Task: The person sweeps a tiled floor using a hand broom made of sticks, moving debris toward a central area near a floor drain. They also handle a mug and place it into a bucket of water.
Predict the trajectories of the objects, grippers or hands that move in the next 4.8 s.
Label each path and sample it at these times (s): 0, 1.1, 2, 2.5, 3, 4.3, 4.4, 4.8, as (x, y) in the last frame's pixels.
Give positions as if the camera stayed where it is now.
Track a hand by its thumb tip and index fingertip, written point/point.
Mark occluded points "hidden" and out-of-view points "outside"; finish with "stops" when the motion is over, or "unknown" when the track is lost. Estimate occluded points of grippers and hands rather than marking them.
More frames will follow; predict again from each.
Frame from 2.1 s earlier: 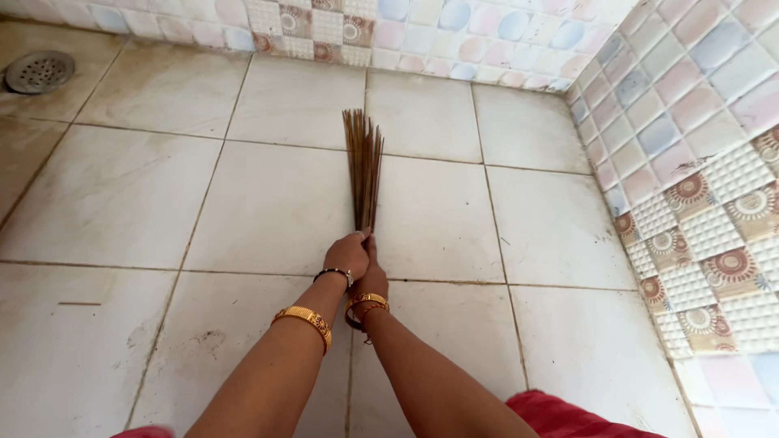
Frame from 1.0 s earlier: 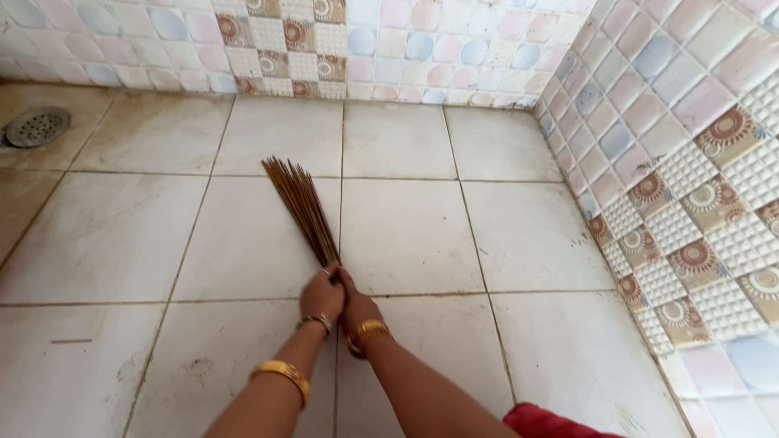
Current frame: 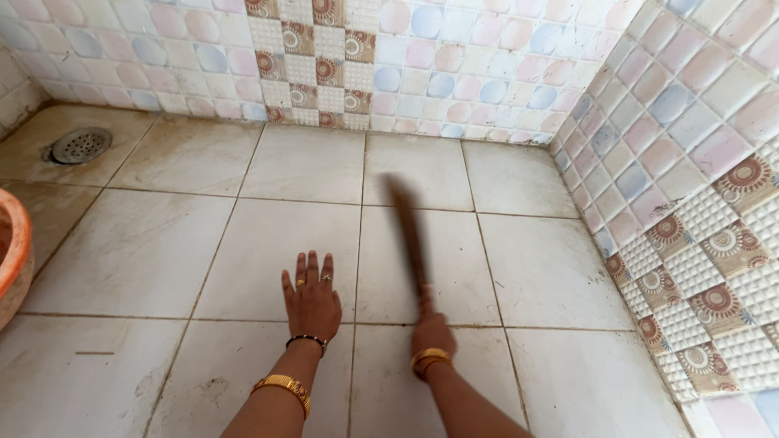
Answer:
brown stick hand broom: (415, 258) (462, 280) (425, 268) (524, 288) (440, 261) (546, 241) (558, 243) (470, 213)
left hand: (331, 292)/(326, 255) (410, 307)/(402, 269) (407, 290)/(399, 254) (407, 292)/(406, 257) (429, 295)/(430, 260) (392, 279)/(388, 245) stops
right hand: (426, 318)/(433, 285) (444, 343)/(463, 307) (433, 345)/(436, 302) (514, 343)/(532, 316) (443, 334)/(451, 294) (536, 283)/(547, 264) (539, 284)/(559, 266) (485, 269)/(488, 239)

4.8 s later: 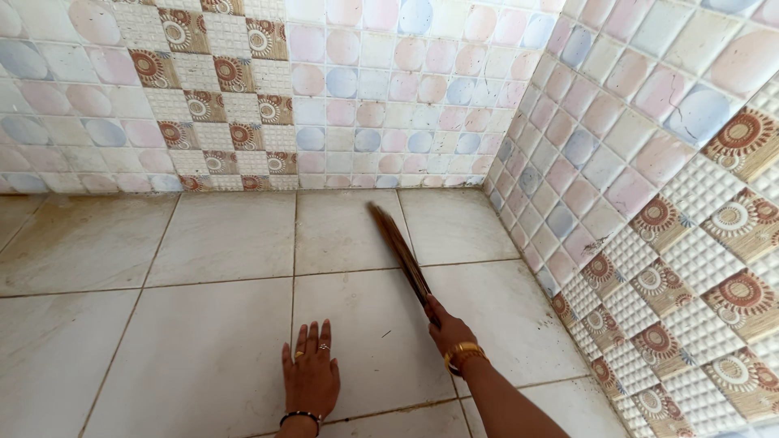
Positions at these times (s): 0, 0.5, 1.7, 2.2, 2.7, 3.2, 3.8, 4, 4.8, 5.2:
brown stick hand broom: (411, 269) (478, 271) (409, 274) (522, 337) (337, 337) (407, 309) (428, 274) (400, 259) (375, 300) (289, 329)
left hand: (332, 361)/(325, 322) (351, 350)/(346, 311) (361, 363)/(353, 322) (341, 359)/(331, 318) (335, 367)/(326, 325) (315, 369)/(306, 326) (276, 372)/(264, 332) (266, 371)/(254, 332) (279, 365)/(269, 325) (280, 376)/(269, 335)
right hand: (435, 328)/(434, 294) (473, 315)/(482, 293) (438, 342)/(427, 303) (508, 379)/(511, 355) (408, 385)/(407, 352) (414, 377)/(417, 342) (415, 322)/(429, 298) (400, 309)/(409, 282) (387, 366)/(387, 331) (349, 388)/(328, 357)

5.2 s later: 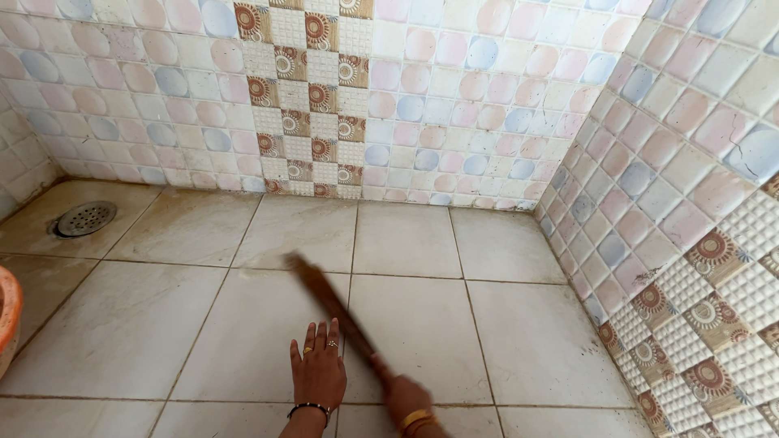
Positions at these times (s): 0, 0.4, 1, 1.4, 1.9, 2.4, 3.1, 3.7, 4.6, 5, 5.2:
brown stick hand broom: (344, 322) (393, 322) (473, 310) (366, 322) (443, 288) (335, 291) (288, 308) (351, 327) (444, 341) (605, 411) (559, 406)
left hand: (337, 358)/(332, 321) (336, 362)/(330, 322) (348, 366)/(347, 326) (356, 366)/(358, 329) (338, 369)/(338, 330) (329, 366)/(337, 325) (292, 371)/(292, 329) (307, 371)/(311, 325) (400, 375)/(404, 332) (459, 378)/(468, 336) (478, 385)/(485, 342)
right hand: (393, 385)/(376, 353) (405, 390)/(407, 353) (470, 368)/(481, 340) (389, 395)/(382, 356) (436, 339)/(445, 313) (376, 343)/(361, 315) (333, 367)/(321, 337) (372, 392)/(368, 355) (451, 423)/(460, 386) outside outside

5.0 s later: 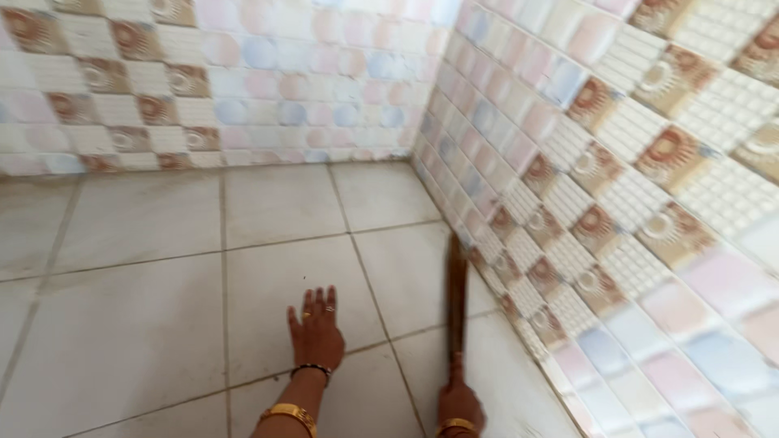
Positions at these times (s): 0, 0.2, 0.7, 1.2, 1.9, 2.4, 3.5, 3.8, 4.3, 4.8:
brown stick hand broom: (456, 319) (422, 327) (437, 332) (443, 310) (430, 291) (293, 300) (388, 294) (292, 298) (214, 281) (306, 293)
left hand: (327, 330)/(330, 289) (346, 331)/(347, 290) (374, 326)/(376, 288) (353, 336)/(358, 297) (325, 326)/(329, 289) (286, 322)/(275, 285) (258, 319)/(244, 281) (278, 336)/(249, 308) (232, 325)/(206, 302) (285, 364)/(282, 334)
right hand: (448, 386)/(462, 355) (428, 398)/(436, 361) (438, 411)/(448, 369) (439, 375)/(452, 343) (418, 352)/(436, 323) (335, 363)/(325, 332) (378, 344)/(391, 316) (310, 362)/(314, 327) (233, 367)/(255, 315) (287, 324)/(296, 283)

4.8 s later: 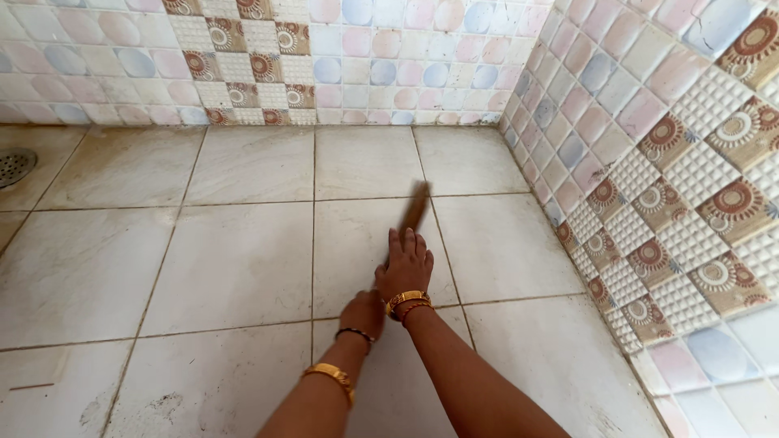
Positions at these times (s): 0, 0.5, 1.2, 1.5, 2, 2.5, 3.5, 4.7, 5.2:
brown stick hand broom: (399, 243) (271, 251) (289, 236) (383, 222) (500, 242) (506, 190) (413, 176) (258, 267) (294, 275)
left hand: (374, 305)/(374, 278) (291, 306)/(272, 301) (306, 288)/(283, 265) (379, 248)/(385, 254) (399, 256)/(387, 254) (404, 248)/(394, 235) (384, 228)/(379, 212) (222, 284)/(214, 259) (242, 308)/(233, 280)
right hand: (383, 267)/(395, 230) (384, 310)/(400, 278) (410, 304)/(427, 286) (389, 265)/(393, 257) (465, 284)/(495, 266) (497, 228)/(498, 216) (435, 222)/(432, 202) (322, 310)/(298, 288) (341, 319)/(326, 298)

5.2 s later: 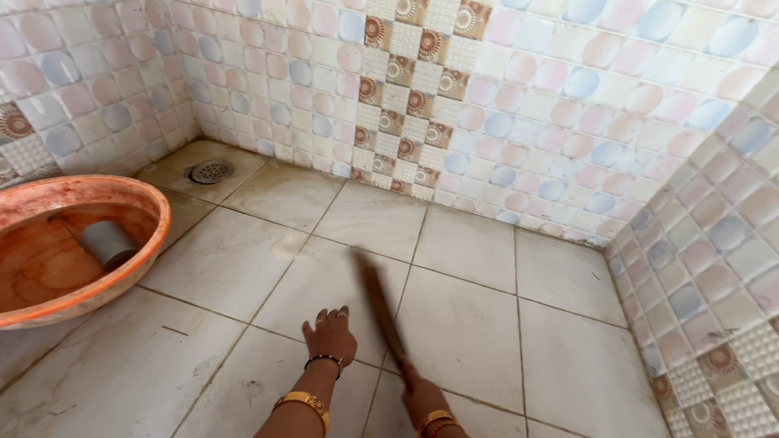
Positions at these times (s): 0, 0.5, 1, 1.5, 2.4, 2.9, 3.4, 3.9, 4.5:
brown stick hand broom: (386, 326) (434, 352) (336, 353) (304, 370) (350, 300) (302, 304) (433, 270) (327, 296) (333, 295)
left hand: (342, 336)/(343, 309) (342, 337)/(346, 310) (331, 330)/(335, 303) (273, 272)/(285, 245) (268, 350)/(271, 314) (298, 331)/(304, 295) (289, 333)/(295, 299) (290, 330)/(297, 296) (312, 327)/(317, 294)
right hand: (411, 384)/(404, 358) (433, 417)/(435, 384) (393, 409)/(377, 377) (370, 409)/(355, 384) (373, 338)/(375, 321) (346, 350)/(340, 330) (425, 305)/(431, 288) (376, 348)/(357, 323) (369, 346)/(360, 321)

